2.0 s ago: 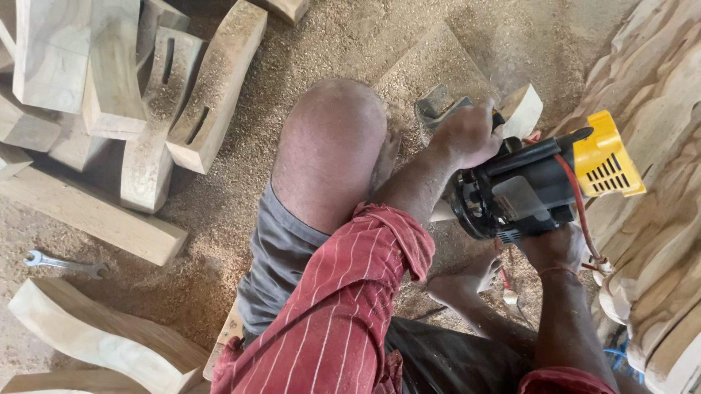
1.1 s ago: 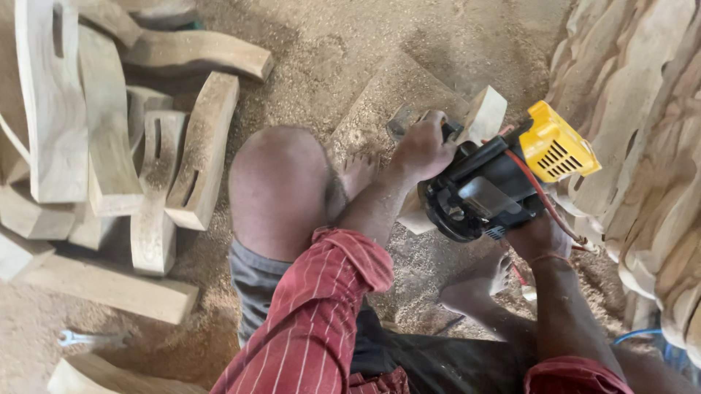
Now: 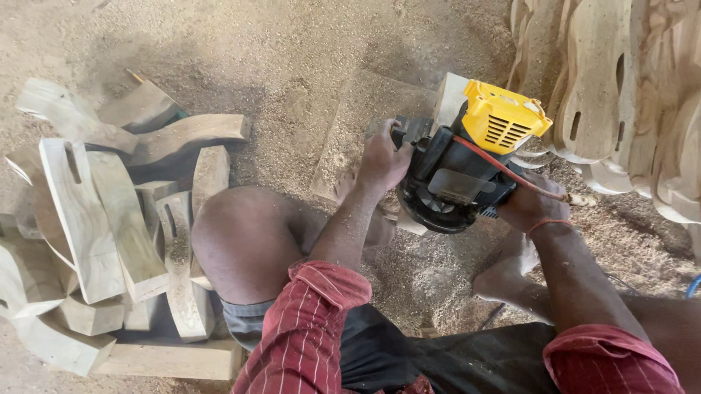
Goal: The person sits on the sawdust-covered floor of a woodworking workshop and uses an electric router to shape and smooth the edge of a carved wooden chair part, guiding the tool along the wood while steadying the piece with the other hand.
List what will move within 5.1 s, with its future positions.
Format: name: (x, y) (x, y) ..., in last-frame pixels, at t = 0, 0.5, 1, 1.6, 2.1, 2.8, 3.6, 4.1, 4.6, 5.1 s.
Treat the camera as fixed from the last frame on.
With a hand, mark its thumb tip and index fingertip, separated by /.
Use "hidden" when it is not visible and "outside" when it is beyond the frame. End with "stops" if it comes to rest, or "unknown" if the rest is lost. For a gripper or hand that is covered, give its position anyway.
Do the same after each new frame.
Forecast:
yellow and black electric router: (469, 160) (470, 155) (471, 148) (496, 100) (508, 78) (512, 70) (512, 60) (509, 60) (508, 61) (500, 69)
left hand: (410, 144)/(403, 128) (409, 140)/(401, 121) (413, 134)/(408, 120) (442, 84)/(437, 72) (458, 62)/(453, 50) (456, 57)/(454, 44) (452, 47)/(448, 34) (451, 44)/(446, 33) (447, 48)/(444, 36) (441, 53)/(438, 39)
right hand: (494, 192)/(499, 177) (496, 188)/(502, 174) (494, 180)/(503, 169) (520, 128)/(528, 106) (531, 109)/(540, 82) (533, 99)/(542, 74) (535, 92)/(546, 67) (531, 96)/(542, 71) (527, 97)/(539, 77) (521, 108)/(532, 83)

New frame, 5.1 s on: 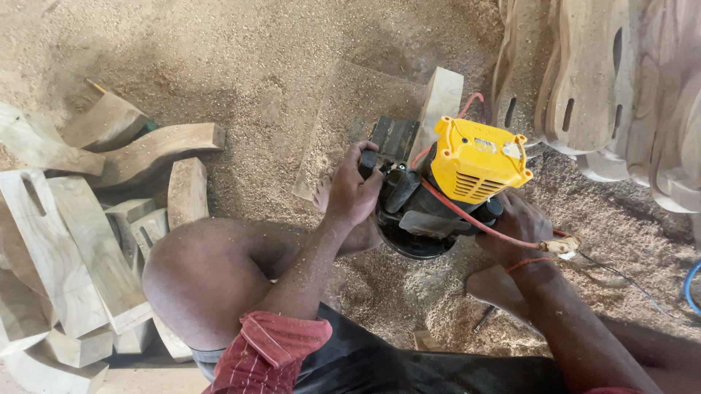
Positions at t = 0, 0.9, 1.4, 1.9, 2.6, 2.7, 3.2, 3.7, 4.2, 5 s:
yellow and black electric router: (450, 187) (440, 194) (421, 202) (407, 208) (396, 215) (395, 215) (392, 221) (383, 221) (387, 230) (432, 237)
left hand: (379, 173)/(375, 153) (368, 180)/(365, 159) (351, 188)/(349, 166) (338, 193)/(338, 171) (328, 199)/(328, 180) (327, 199)/(326, 179) (324, 203)/(324, 181) (317, 203)/(315, 181) (321, 210)/(319, 187) (369, 219)/(366, 198)
right hand: (478, 224)/(489, 199) (470, 234)/(481, 214) (436, 221)/(444, 200) (404, 211)/(413, 189) (398, 222)/(410, 199) (397, 225)/(410, 203) (390, 232)/(404, 210) (382, 232)/(397, 209) (392, 250)/(412, 226) (453, 274)/(485, 251)

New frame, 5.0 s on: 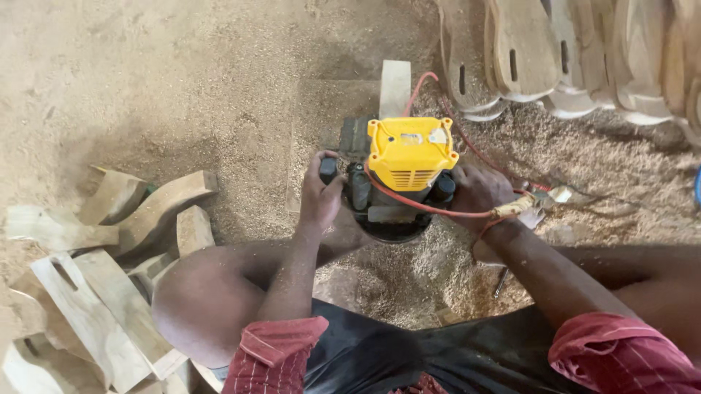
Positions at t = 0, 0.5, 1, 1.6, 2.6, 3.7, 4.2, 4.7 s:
yellow and black electric router: (401, 175) (400, 175) (388, 130) (381, 111) (370, 131) (394, 137) (391, 157) (394, 150)
left hand: (345, 177)/(339, 160) (342, 174)/(340, 165) (329, 132)/(328, 129) (324, 112)/(327, 125) (310, 137)/(309, 134) (334, 140)/(331, 135) (334, 158)/(330, 153) (338, 150)/(332, 148)
right hand: (426, 199)/(447, 173) (439, 194)/(442, 174) (423, 158)/(431, 147) (417, 145)/(419, 130) (407, 156)/(415, 147) (431, 166)/(433, 151) (427, 176)/(429, 156) (431, 183)/(435, 176)

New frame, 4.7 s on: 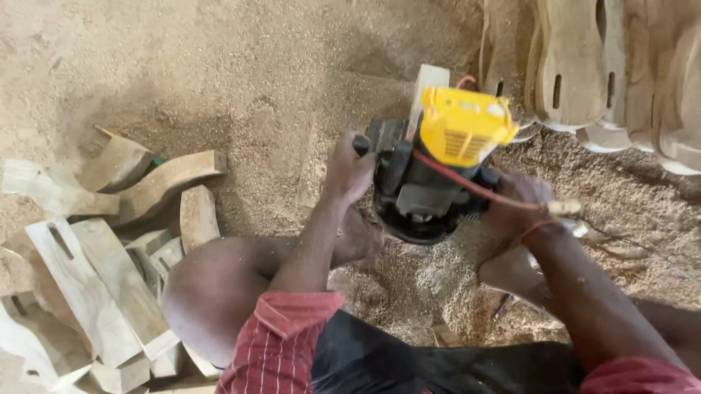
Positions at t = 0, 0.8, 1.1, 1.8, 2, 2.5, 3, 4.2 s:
yellow and black electric router: (440, 162) (433, 162) (417, 197) (439, 147) (434, 148) (429, 170) (423, 182) (429, 196)
left hand: (377, 153)/(369, 149) (364, 154)/(361, 151) (351, 187)/(348, 176) (371, 142)/(367, 137) (368, 144)/(364, 139) (363, 161)/(361, 153) (366, 167)/(361, 161) (362, 184)/(360, 173)
right hand: (475, 205)/(480, 196) (481, 210)/(486, 190) (438, 219)/(441, 198) (476, 192)/(482, 180) (470, 186)/(474, 172) (470, 205)/(473, 182) (472, 205)/(474, 192) (457, 211)/(456, 200)

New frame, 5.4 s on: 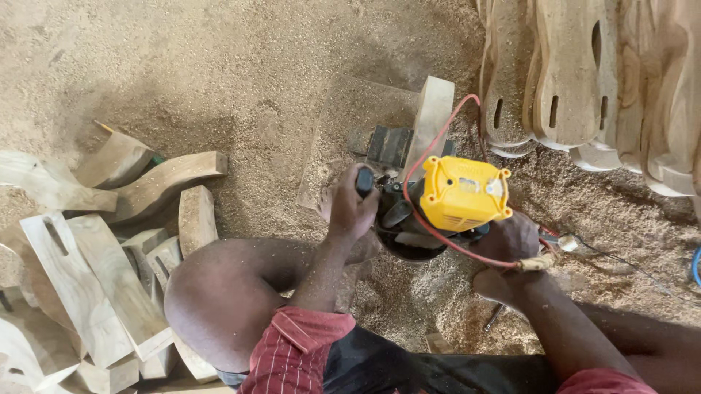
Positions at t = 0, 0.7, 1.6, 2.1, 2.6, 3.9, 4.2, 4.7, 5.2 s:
yellow and black electric router: (440, 205) (446, 145) (444, 171) (449, 151) (442, 202) (449, 202) (445, 170) (453, 148) (447, 191)
left hand: (375, 190)/(373, 181) (385, 136)/(381, 131) (383, 161)/(380, 158) (386, 139)/(384, 138) (377, 187)/(375, 176) (385, 182)/(385, 173) (393, 155)/(385, 153) (391, 136)/(389, 135) (381, 174)/(381, 166)
right hand: (467, 213)/(465, 189) (480, 183)/(493, 177) (495, 202)/(494, 199) (484, 184)/(492, 175) (466, 217)/(467, 187) (470, 219)/(474, 199) (494, 204)/(496, 179) (492, 186)/(497, 179) (479, 205)/(476, 183)

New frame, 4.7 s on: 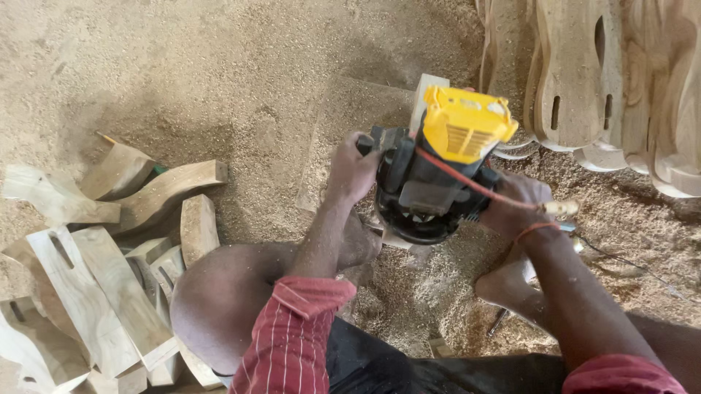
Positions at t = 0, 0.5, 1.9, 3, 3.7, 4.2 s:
yellow and black electric router: (441, 164) (435, 210) (430, 209) (428, 206) (436, 148) (430, 201)
left hand: (376, 153)/(375, 151) (367, 193)/(366, 185) (364, 193)/(359, 176) (364, 187)/(363, 173) (372, 138)/(370, 132) (363, 186)/(363, 176)
right hand: (483, 202)/(489, 193) (469, 223)/(465, 201) (466, 225)/(464, 209) (461, 221)/(464, 202) (474, 185)/(480, 171) (450, 220)/(455, 200)

